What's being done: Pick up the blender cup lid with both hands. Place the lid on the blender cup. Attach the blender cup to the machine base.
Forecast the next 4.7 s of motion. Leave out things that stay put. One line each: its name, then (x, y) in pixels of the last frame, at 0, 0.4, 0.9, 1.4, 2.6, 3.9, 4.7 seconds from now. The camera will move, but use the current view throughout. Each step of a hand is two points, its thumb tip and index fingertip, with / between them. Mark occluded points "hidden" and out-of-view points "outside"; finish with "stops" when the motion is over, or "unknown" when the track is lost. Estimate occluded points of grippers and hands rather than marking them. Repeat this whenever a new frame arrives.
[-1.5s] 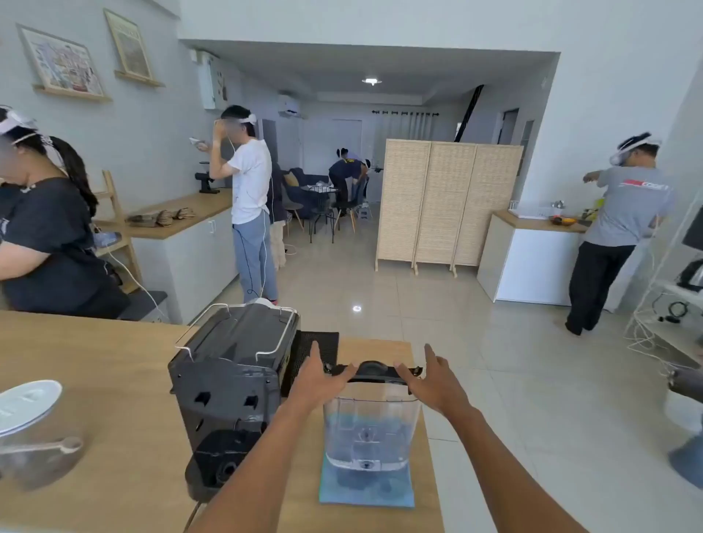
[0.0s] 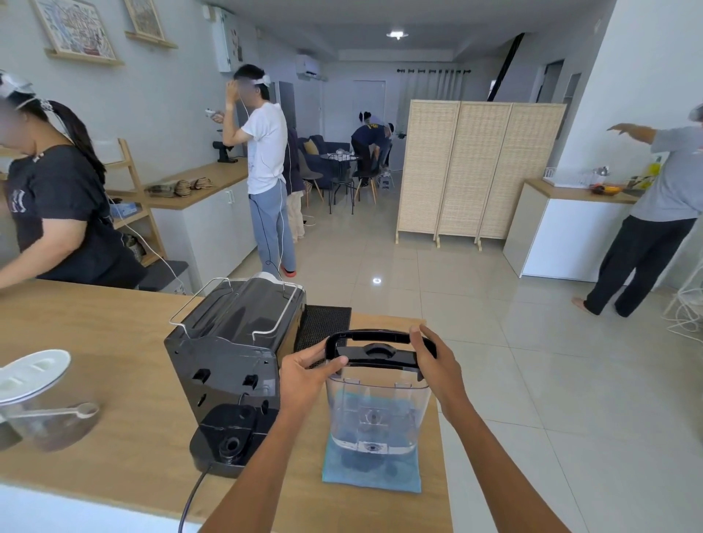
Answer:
black plastic lid: (379, 352) (380, 352) (380, 358) (380, 365) (344, 355) (203, 358) (203, 354)
clear plastic tank (blender cup): (376, 413) (376, 413) (376, 413) (377, 418) (342, 419) (191, 420) (191, 415)
left hand: (345, 366)/(333, 342) (349, 324)/(338, 311) (348, 348)/(330, 321) (365, 373)/(337, 331) (313, 391)/(277, 326) (172, 381)/(151, 333) (176, 380)/(151, 329)
right hand: (416, 327)/(418, 323) (411, 331)/(423, 320) (409, 356)/(424, 330) (402, 377)/(426, 338) (370, 395)/(415, 328) (211, 387)/(272, 336) (213, 383)/(269, 334)

